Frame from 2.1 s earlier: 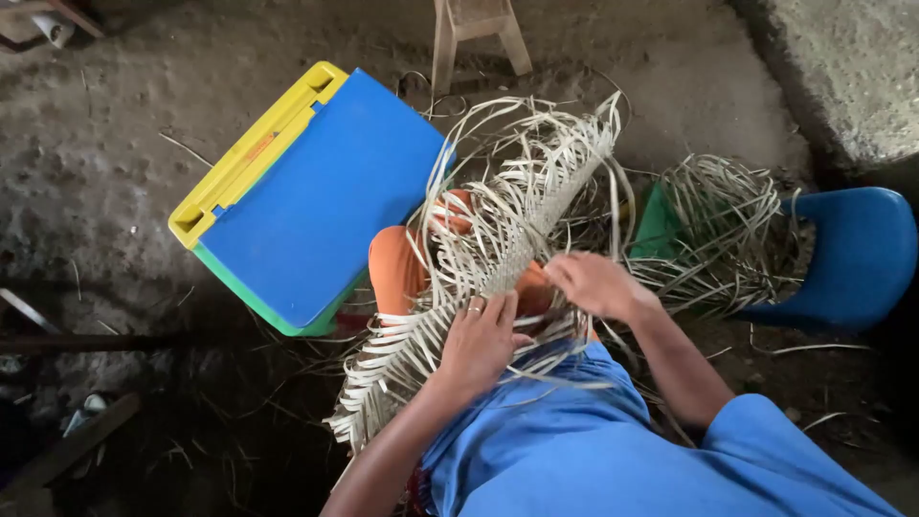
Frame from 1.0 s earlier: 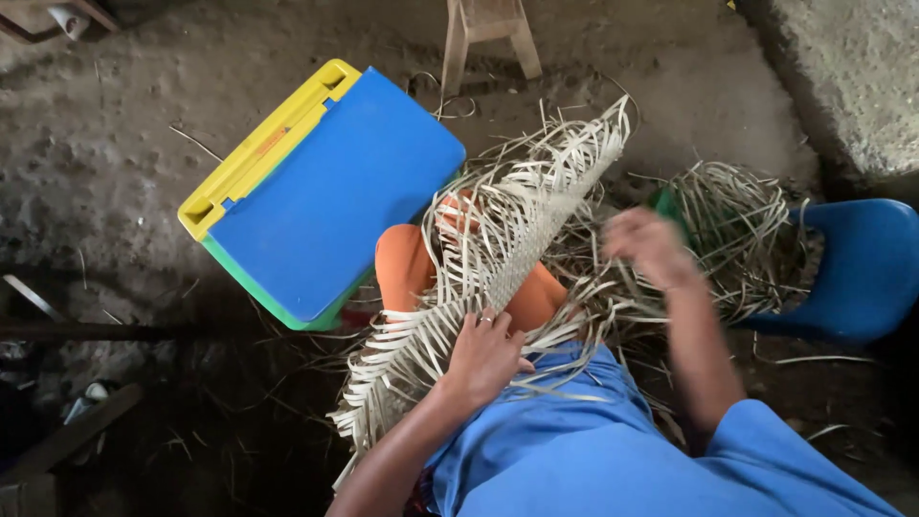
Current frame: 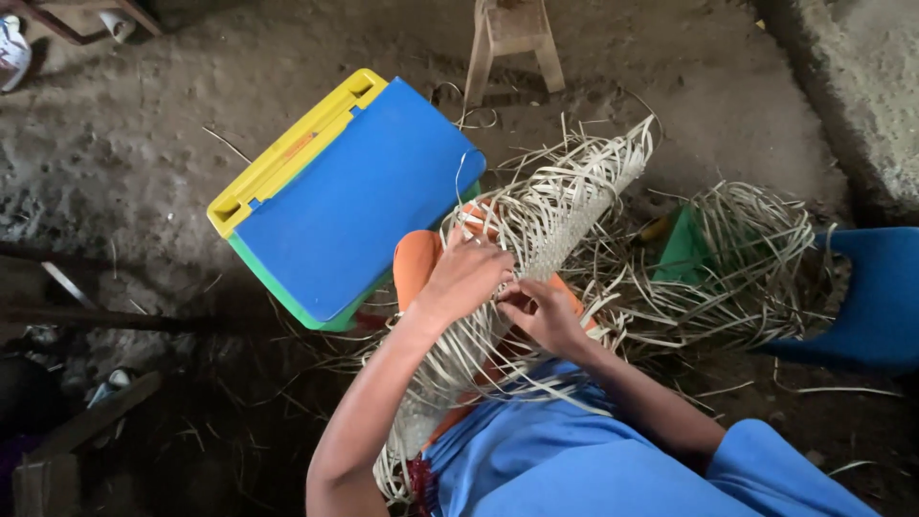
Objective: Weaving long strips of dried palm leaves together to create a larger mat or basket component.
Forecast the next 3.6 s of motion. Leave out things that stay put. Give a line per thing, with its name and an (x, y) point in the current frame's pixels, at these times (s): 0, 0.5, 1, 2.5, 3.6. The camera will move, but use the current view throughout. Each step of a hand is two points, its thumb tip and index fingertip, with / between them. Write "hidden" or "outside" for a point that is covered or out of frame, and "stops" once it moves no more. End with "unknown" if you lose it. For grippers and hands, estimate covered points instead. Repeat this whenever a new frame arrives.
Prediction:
partly woven palm leaf mat: (510, 273) (508, 275) (507, 276) (509, 274) (493, 286)
left hand: (508, 275)/(502, 277) (492, 281)/(472, 290) (482, 290)/(479, 296) (485, 220)/(486, 228) unknown
right hand: (502, 309)/(502, 297) (497, 311)/(497, 298) (496, 312)/(496, 301) (543, 246)/(496, 316) (520, 254)/(513, 243)

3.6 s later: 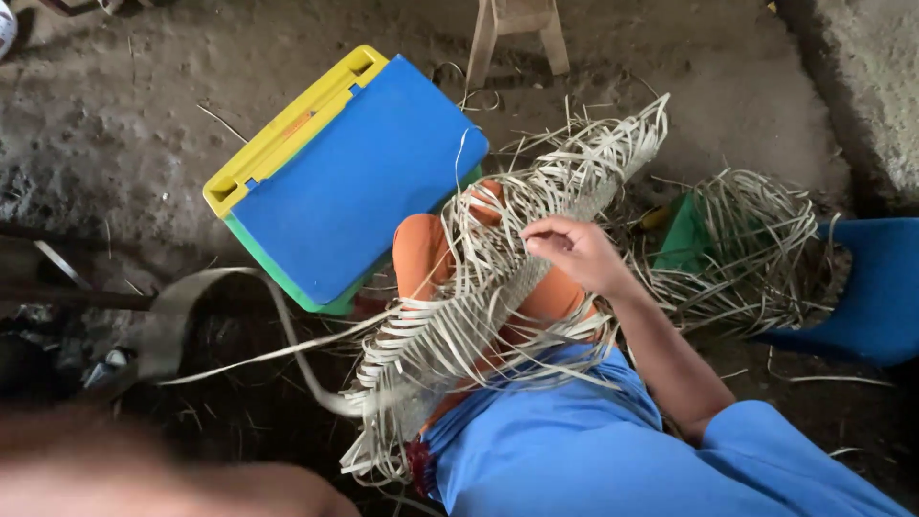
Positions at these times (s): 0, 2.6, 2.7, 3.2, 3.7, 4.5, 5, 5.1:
partly woven palm leaf mat: (503, 276) (504, 295) (504, 297) (506, 296) (502, 292) (500, 301) (506, 278) (506, 278)
right hand: (531, 244)/(524, 233) (503, 263)/(489, 244) (499, 262)/(484, 235) (455, 255)/(466, 245) (528, 114)/(520, 99) (476, 279)/(477, 282) (467, 300)/(473, 300) (472, 310)/(469, 310)

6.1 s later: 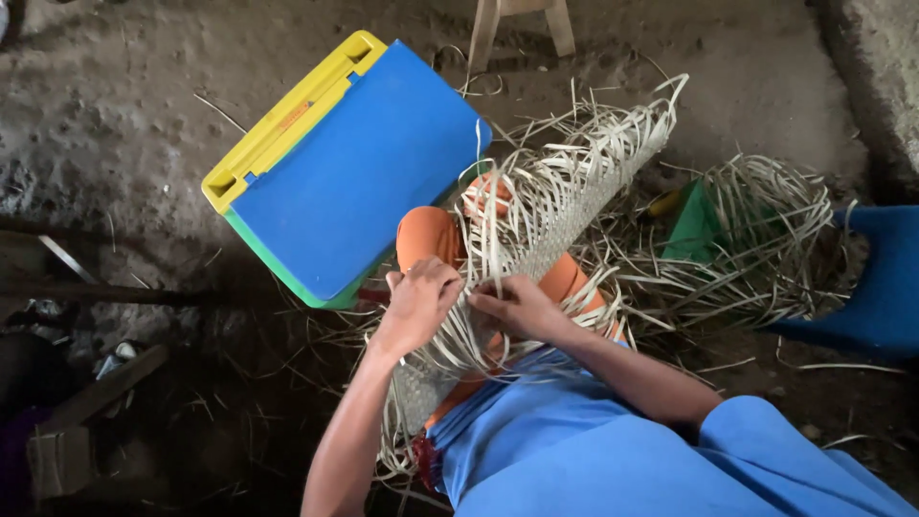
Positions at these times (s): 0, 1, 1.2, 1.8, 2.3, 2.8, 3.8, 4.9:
partly woven palm leaf mat: (503, 270) (497, 287) (497, 289) (504, 274) (497, 276) (503, 273) (496, 288) (497, 288)
right hand: (470, 308)/(473, 315) (467, 272)/(492, 286) (473, 267)/(473, 257) (477, 312)/(482, 305) (561, 356)/(537, 338) (483, 305)/(489, 319) (482, 280)/(489, 280) (538, 310)/(524, 320)

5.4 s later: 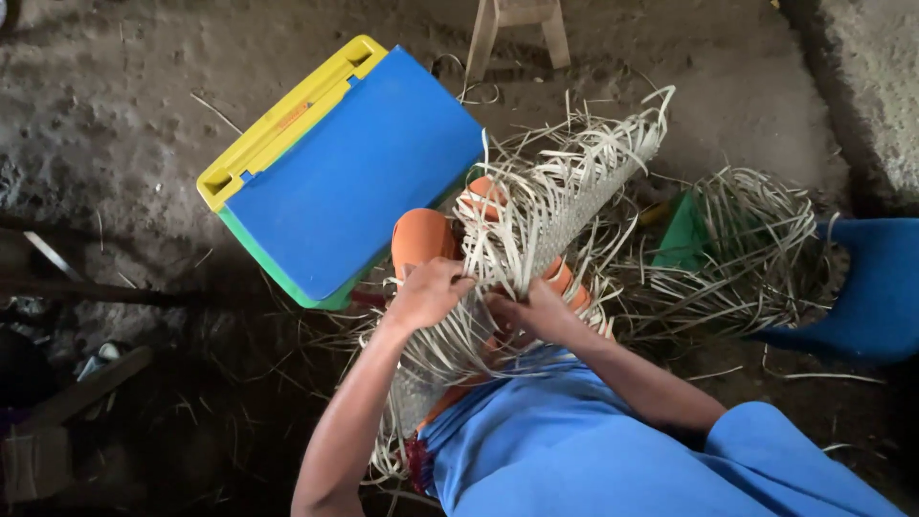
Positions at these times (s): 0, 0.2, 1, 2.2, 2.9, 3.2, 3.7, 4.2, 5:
left hand: (470, 282)/(459, 297) (474, 282)/(461, 299) (468, 289)/(458, 295) (477, 282)/(473, 287) (479, 290)/(467, 290) (479, 287)/(463, 292) (483, 278)/(465, 285) (488, 281)/(469, 286) (484, 282)/(475, 286)
right hand: (480, 309)/(491, 312) (479, 317)/(487, 321) (484, 272)/(484, 270) (496, 304)/(506, 315) (510, 250)/(511, 258) (491, 275)/(495, 277) (496, 306)/(503, 309) (511, 286)/(497, 277) (501, 305)/(508, 302)

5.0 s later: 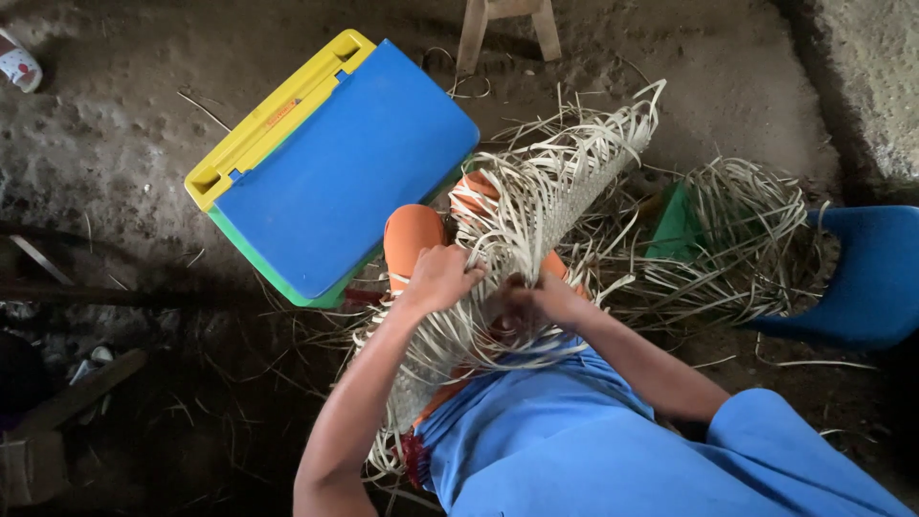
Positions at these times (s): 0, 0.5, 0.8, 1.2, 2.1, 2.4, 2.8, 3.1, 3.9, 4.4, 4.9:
left hand: (480, 277)/(471, 281) (481, 282)/(461, 283) (480, 278)/(460, 276) (491, 275)/(476, 282) (482, 276)/(469, 282) (486, 276)/(465, 276) (487, 278)/(472, 275) (491, 284)/(470, 274) (489, 274)/(462, 275) (492, 280)/(467, 269) (487, 265)/(483, 253)
right hand: (497, 299)/(504, 296) (498, 259)/(503, 265) (507, 282)/(510, 267) (494, 297)/(503, 314) (517, 272)/(525, 290) (498, 303)/(506, 280) (501, 300)/(507, 295) (513, 238)/(515, 248) (506, 267)/(511, 268) stops

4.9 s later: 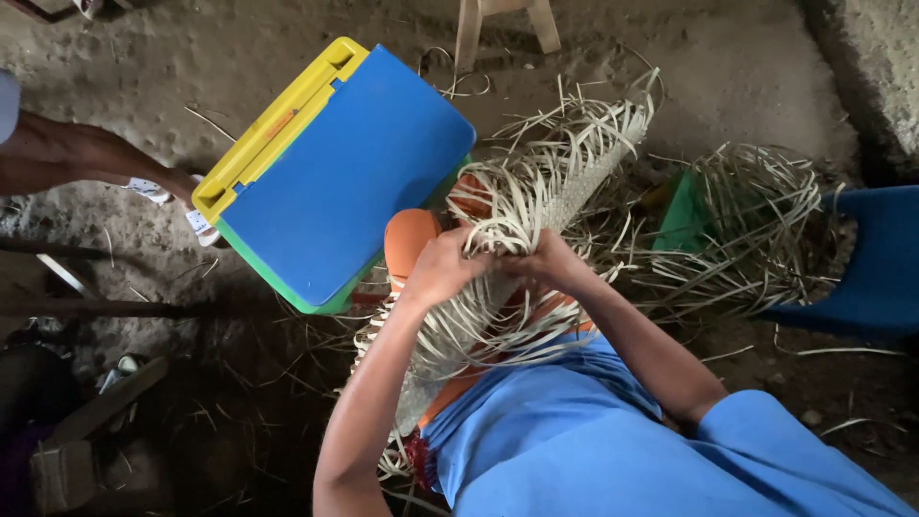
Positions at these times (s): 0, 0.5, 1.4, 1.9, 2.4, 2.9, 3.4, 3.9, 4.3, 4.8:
partly woven palm leaf mat: (497, 280) (497, 277) (505, 268) (501, 266) (501, 264) (506, 283) (505, 283) (516, 253) (532, 233) (521, 255)
left hand: (487, 265)/(483, 253) (484, 271)/(466, 272) (495, 274)/(481, 277) (497, 194)/(508, 220) (304, 116)/(315, 113) (21, 16)/(48, 1) (100, 388)/(103, 335) unknown
right hand: (504, 267)/(511, 271) (492, 257)/(499, 253) (538, 257)/(536, 242) (517, 271)/(512, 277) (524, 290)/(508, 284) (525, 325)/(502, 299) (516, 314)/(500, 294) (547, 289)/(540, 268) (551, 282)/(556, 292) (619, 274)/(617, 263)

